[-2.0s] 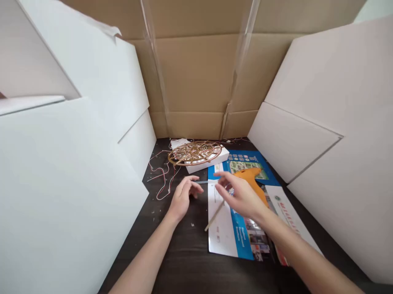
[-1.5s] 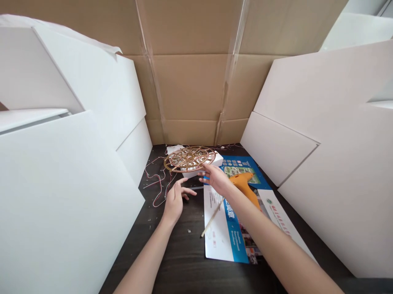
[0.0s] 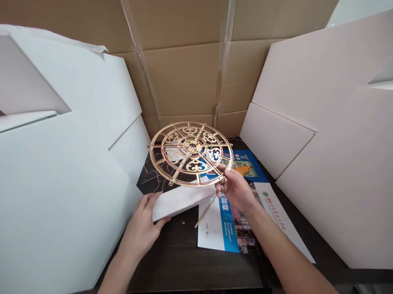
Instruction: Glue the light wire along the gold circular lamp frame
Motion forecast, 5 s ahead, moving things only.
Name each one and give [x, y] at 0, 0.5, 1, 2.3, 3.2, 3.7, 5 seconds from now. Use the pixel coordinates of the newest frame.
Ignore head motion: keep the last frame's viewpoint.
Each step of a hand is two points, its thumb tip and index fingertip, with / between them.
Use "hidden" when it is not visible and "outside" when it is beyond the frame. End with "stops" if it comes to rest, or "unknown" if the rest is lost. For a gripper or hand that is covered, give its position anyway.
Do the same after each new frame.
gold circular lamp frame: [192, 151] [180, 170] [182, 159] [185, 162] [190, 166] [191, 169] [166, 158]
white rectangular box: [184, 200] [181, 190] [183, 182] stops
left hand: [165, 212]/[162, 193] [170, 201]/[165, 181] [170, 188]/[167, 176] [182, 190]/[189, 185] [182, 191]/[188, 185] [181, 191]/[187, 187] [163, 179]/[167, 175]
right hand: [223, 171]/[214, 168] [213, 184]/[207, 181] [203, 193]/[199, 184] [201, 188]/[198, 182] [204, 183]/[203, 181] [199, 188]/[201, 183] [236, 180]/[241, 180]

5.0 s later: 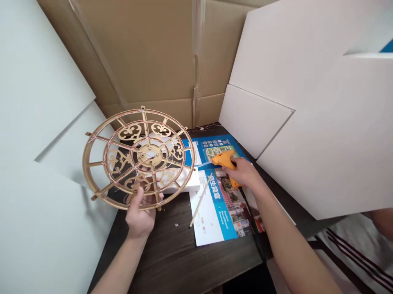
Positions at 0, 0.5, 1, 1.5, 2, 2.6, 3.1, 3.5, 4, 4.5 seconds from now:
gold circular lamp frame: [143, 158] [141, 159] [145, 160] [156, 160] [152, 160] stops
orange hot glue gun: [226, 162] [239, 153] [247, 144] [222, 159] [202, 187] [200, 193] [199, 194] stops
left hand: [143, 186]/[148, 178] [135, 191]/[147, 184] [144, 188]/[153, 182] [152, 187]/[159, 181] [150, 188]/[159, 182] [153, 188]/[164, 184] [153, 188]/[166, 187] [153, 189]/[166, 188] [153, 188]/[165, 185] [153, 188]/[164, 183]
right hand: [224, 167]/[228, 165] [233, 150]/[232, 150] [250, 142]/[233, 145] [223, 163]/[208, 156] [194, 199]/[186, 194] [188, 202]/[183, 204] [188, 205]/[182, 205] [185, 205]/[184, 207] stops

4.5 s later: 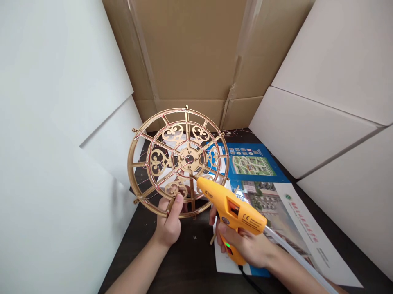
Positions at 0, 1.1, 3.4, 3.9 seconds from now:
gold circular lamp frame: [182, 161] [181, 163] [189, 169] [189, 168]
orange hot glue gun: [231, 212] [296, 175] [237, 199] [237, 199]
left hand: [180, 192]/[191, 188] [178, 194]/[181, 186] [179, 201]/[182, 195] [180, 196]/[184, 191]
right hand: [217, 222]/[211, 223] [270, 173]/[259, 169] [224, 210]/[215, 215] [225, 208]/[215, 217]

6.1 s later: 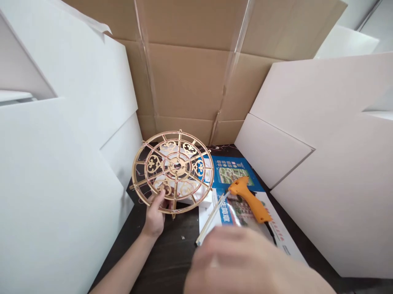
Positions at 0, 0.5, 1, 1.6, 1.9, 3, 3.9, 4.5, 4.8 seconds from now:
gold circular lamp frame: [174, 169] [186, 174] [188, 174] [193, 189] [195, 188] [194, 191] [193, 193] [189, 197] [189, 197]
left hand: [167, 188]/[170, 188] [173, 192]/[176, 190] [173, 193]/[177, 190] [181, 196]/[183, 202] [173, 196]/[173, 202] [163, 227]/[160, 225] [177, 205]/[172, 204] [177, 214]/[179, 202] [187, 220]/[186, 203]

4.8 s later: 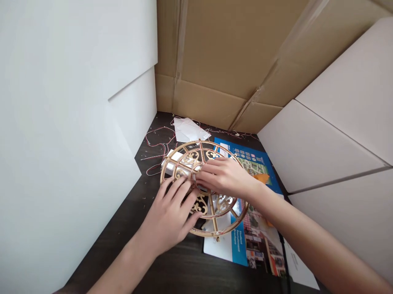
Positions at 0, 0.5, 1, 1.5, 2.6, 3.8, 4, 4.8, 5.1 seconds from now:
left hand: [198, 209]/[199, 190] [199, 208]/[201, 189] [201, 207]/[197, 188] [198, 206]/[197, 189] [187, 202]/[191, 189] [189, 200]/[193, 185] stops
right hand: [198, 177]/[204, 180] [197, 179]/[199, 180] [202, 181]/[200, 181] [197, 186]/[195, 184] [197, 183]/[192, 186] [203, 181]/[198, 183] [203, 182]/[199, 184] [206, 184]/[200, 184] [206, 184]/[201, 181]

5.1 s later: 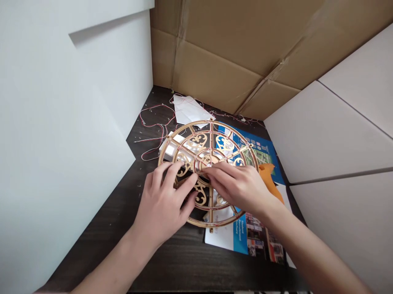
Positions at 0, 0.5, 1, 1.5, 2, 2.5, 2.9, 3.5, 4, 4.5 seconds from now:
right hand: [213, 174]/[206, 170] [207, 173]/[205, 172] [211, 173]/[209, 174] [214, 171]/[211, 171] [216, 169]/[214, 172] [217, 168]/[215, 172] [216, 165]/[218, 165] [218, 169]/[216, 168] [215, 184]/[208, 174] [215, 183]/[209, 173]

